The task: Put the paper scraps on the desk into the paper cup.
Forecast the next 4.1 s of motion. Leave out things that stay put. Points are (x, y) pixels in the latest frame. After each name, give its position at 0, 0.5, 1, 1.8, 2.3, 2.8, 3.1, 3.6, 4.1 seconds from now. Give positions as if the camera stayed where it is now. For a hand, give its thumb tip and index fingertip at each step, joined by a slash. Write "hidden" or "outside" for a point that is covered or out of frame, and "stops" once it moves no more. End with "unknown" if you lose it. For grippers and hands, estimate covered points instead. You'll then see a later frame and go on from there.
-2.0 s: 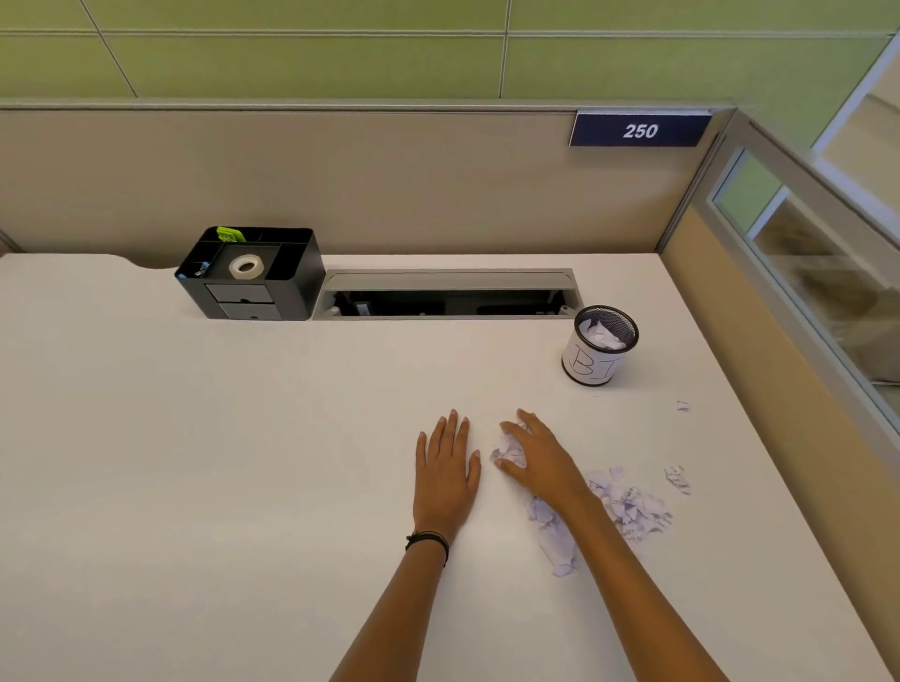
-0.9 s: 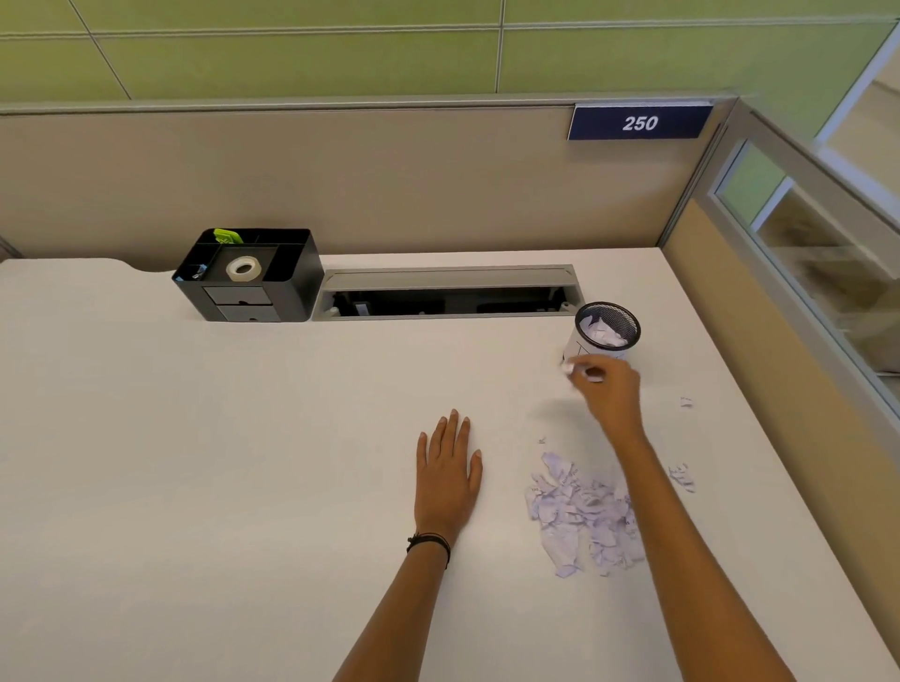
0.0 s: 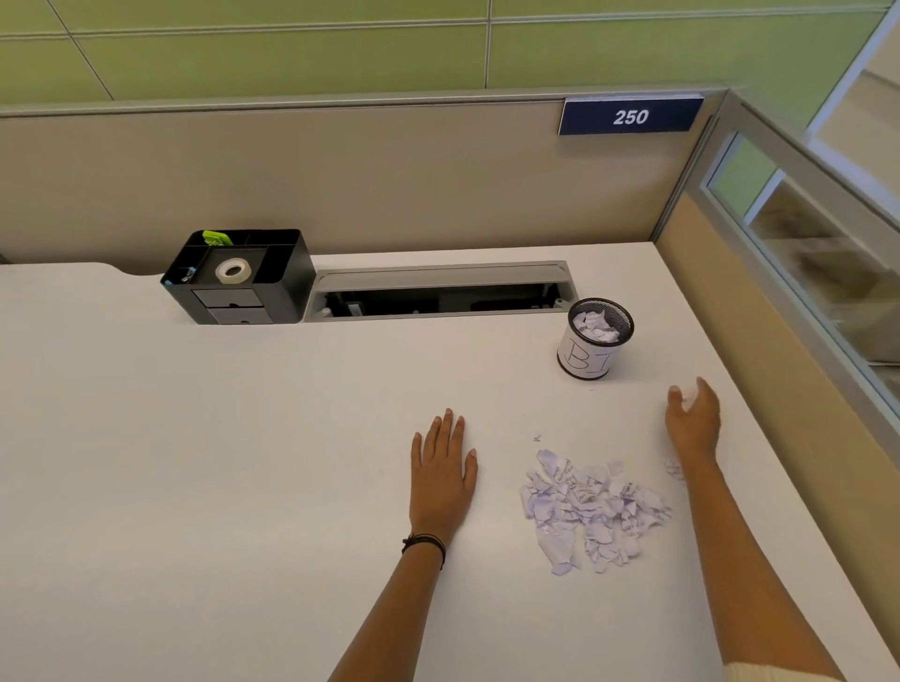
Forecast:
pile of white paper scraps: (588, 512) (588, 512) (602, 516) (587, 514) (586, 523) (584, 555) stops
small bunch of white paper scraps: hidden hidden hidden hidden hidden (605, 510) (613, 511) (617, 467) (620, 314)
left hand: (468, 453)/(460, 425) (478, 437)/(469, 408) (571, 434)/(565, 409) (520, 470)/(507, 425) (545, 515)/(541, 458) (494, 483)/(478, 439) (483, 488)/(474, 449) stops
right hand: (672, 391)/(692, 384) (567, 420)/(563, 393) (611, 436)/(590, 426) (572, 401)/(563, 388) (603, 467)/(589, 447) (605, 521)/(591, 499) (613, 516)/(601, 509) (622, 469)/(612, 461) (625, 320)/(623, 308)

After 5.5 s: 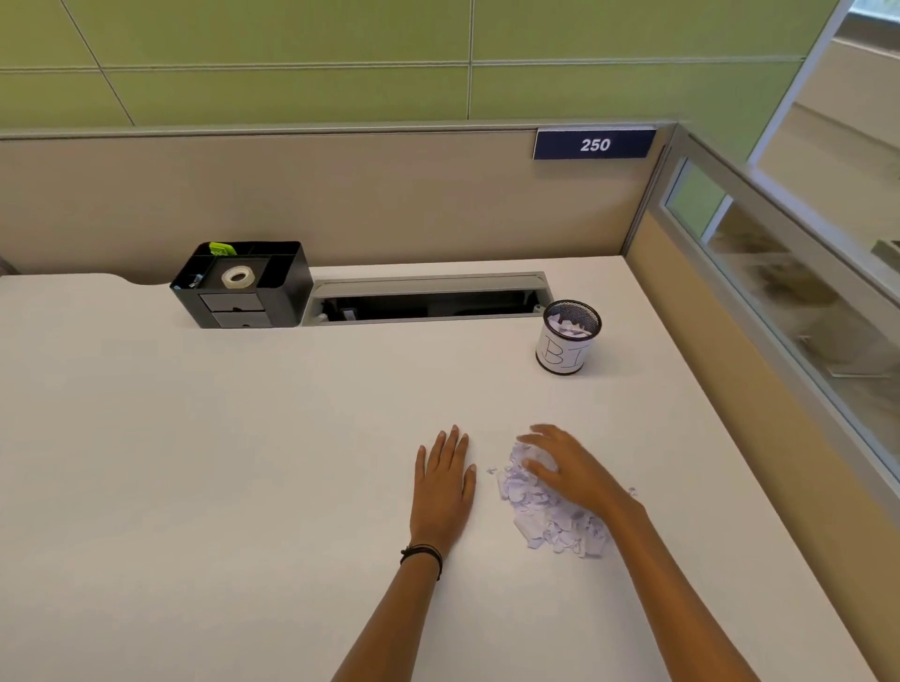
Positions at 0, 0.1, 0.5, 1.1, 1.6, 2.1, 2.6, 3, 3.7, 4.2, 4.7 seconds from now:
small bunch of white paper scraps: (523, 461) (523, 469) (518, 483) (550, 383) (577, 308) hidden hidden hidden hidden hidden hidden
small bunch of white paper scraps: hidden hidden hidden hidden hidden hidden hidden hidden hidden (547, 486) (582, 377)
right hand: (523, 462)/(517, 437) (519, 477)/(513, 446) (523, 486)/(511, 480) (546, 394)/(545, 383) (575, 313)/(575, 302) (612, 335)/(604, 320) (606, 388)/(593, 367) (605, 459)/(588, 433) (541, 507)/(528, 469) (552, 482)/(543, 479) (570, 377)/(569, 379)

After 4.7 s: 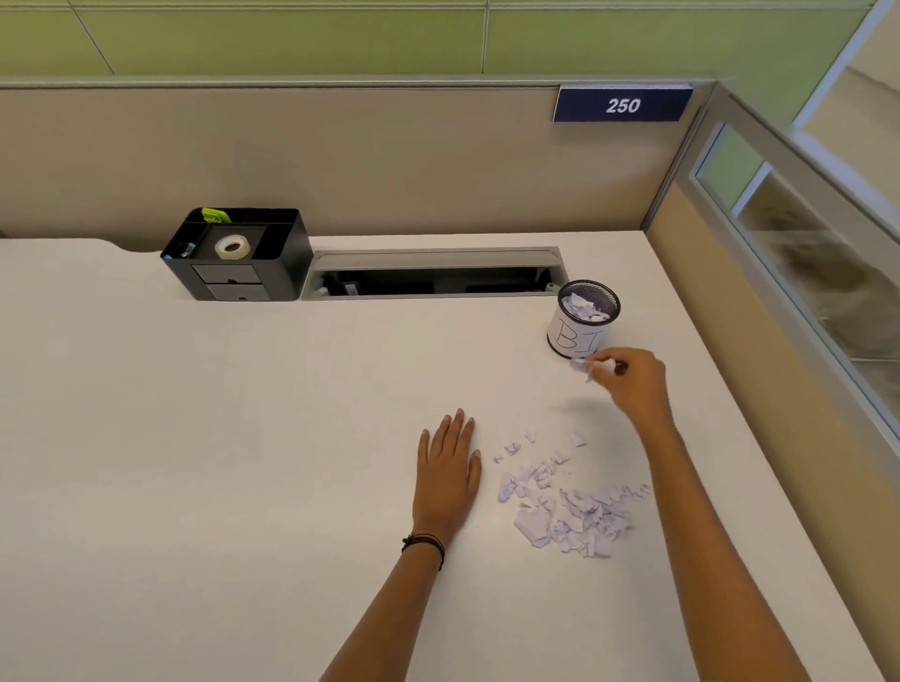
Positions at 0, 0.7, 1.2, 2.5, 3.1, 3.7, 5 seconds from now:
pile of white paper scraps: (571, 512) (571, 512) (571, 512) (571, 512) (571, 512) (571, 512) (541, 512)
small bunch of white paper scraps: (596, 366) (587, 293) hidden hidden hidden hidden hidden
small bunch of white paper scraps: hidden hidden (523, 476) (507, 486) (566, 367) (590, 302) hidden
right hand: (583, 365)/(582, 368) (588, 297)/(591, 282) (581, 400)/(576, 381) (498, 487)/(495, 489) (569, 363)/(556, 354) (602, 285)/(598, 271) (530, 512)/(528, 476)

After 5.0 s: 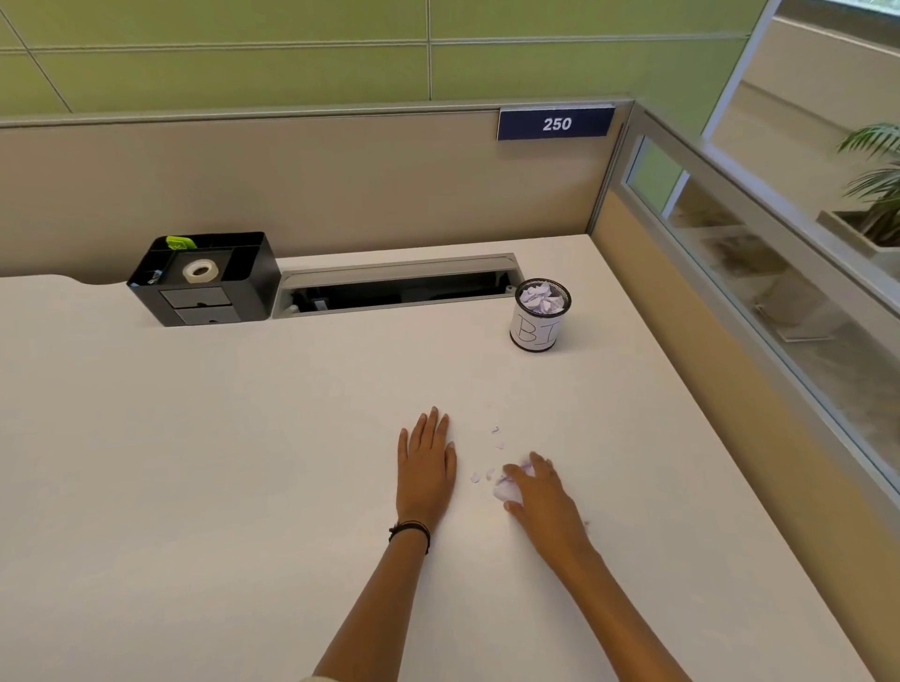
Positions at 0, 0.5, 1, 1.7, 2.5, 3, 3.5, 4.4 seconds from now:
pile of white paper scraps: (515, 484) (535, 502) (553, 518) (553, 518) (553, 518) (553, 518) (553, 518) (520, 507)
small bunch of white paper scraps: hidden (511, 464) (541, 386) (546, 290) (537, 295) (537, 295) hidden hidden
left hand: (447, 444)/(443, 414) (447, 442)/(444, 418) (447, 443)/(445, 417) (447, 444)/(445, 416) (447, 443)/(444, 416) (446, 441)/(445, 415) (438, 434)/(439, 412) (473, 470)/(474, 435)
right hand: (507, 492)/(503, 459) (512, 477)/(509, 469) (526, 390)/(530, 381) (538, 290)/(540, 281) (531, 303)/(529, 307) (517, 395)/(509, 380) (471, 451)/(457, 425) (529, 496)/(518, 462)

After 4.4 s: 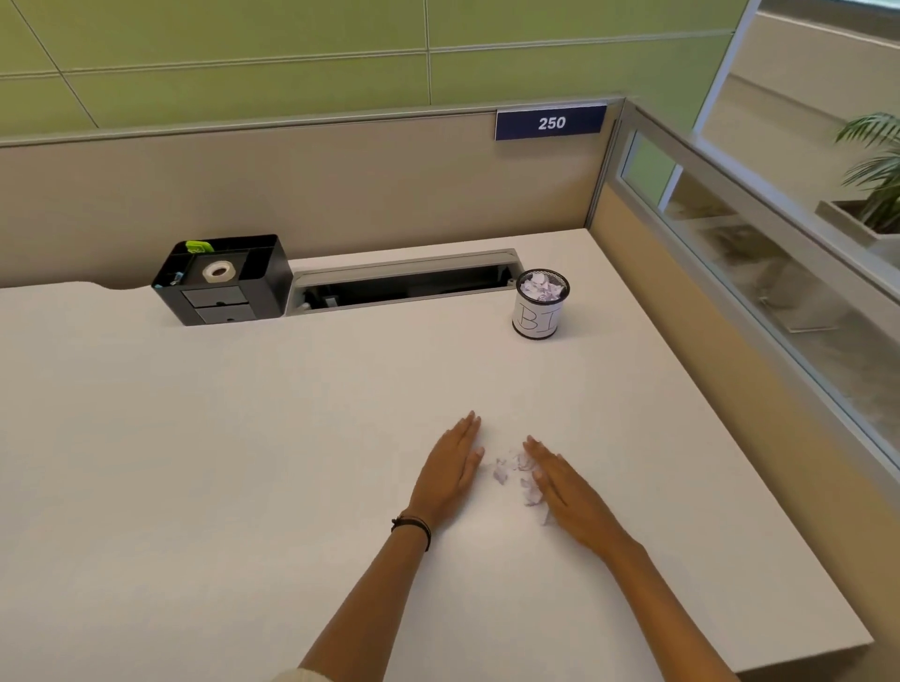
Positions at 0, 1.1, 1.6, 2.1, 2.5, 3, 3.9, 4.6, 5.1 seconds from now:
pile of white paper scraps: (526, 481) (497, 471) (475, 468) (473, 461) (501, 408) (540, 282) hidden hidden hidden
left hand: (480, 448)/(480, 416) (427, 435)/(430, 415) (413, 430)/(415, 409) (411, 414)/(412, 395) stops
right hand: (534, 471)/(523, 440) (489, 487)/(499, 436) (471, 475)/(460, 458) (486, 467)/(473, 462) (507, 412)/(495, 411) (538, 279)/(536, 278) (532, 287)/(536, 284) (498, 402)/(500, 380) (459, 463)/(456, 434)

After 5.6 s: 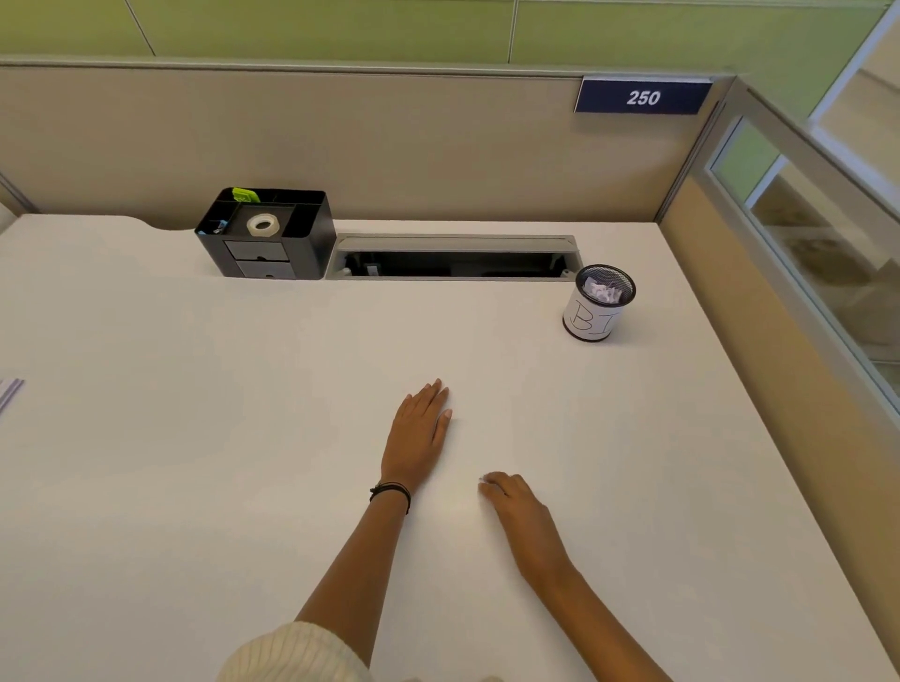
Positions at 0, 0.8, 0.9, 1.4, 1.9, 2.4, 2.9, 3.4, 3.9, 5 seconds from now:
few tiny white paper scraps: (484, 481) (522, 436) (541, 417) (599, 290) hidden hidden hidden hidden hidden hidden
left hand: (447, 409)/(445, 387) (445, 408)/(446, 388) (445, 408)/(446, 388) (445, 405)/(446, 385) (444, 406)/(445, 386) (445, 406)/(445, 386) (445, 407)/(445, 386) (445, 408)/(445, 387) (445, 408)/(446, 387) (423, 405)/(434, 391)
right hand: (481, 496)/(471, 484) (534, 445)/(521, 442) (549, 427)/(534, 424) (602, 294)/(599, 290) (596, 275)/(597, 265) (538, 422)/(529, 421) (508, 505)/(508, 502) (511, 495)/(512, 501) (511, 491)/(512, 499) (589, 279)/(596, 258)

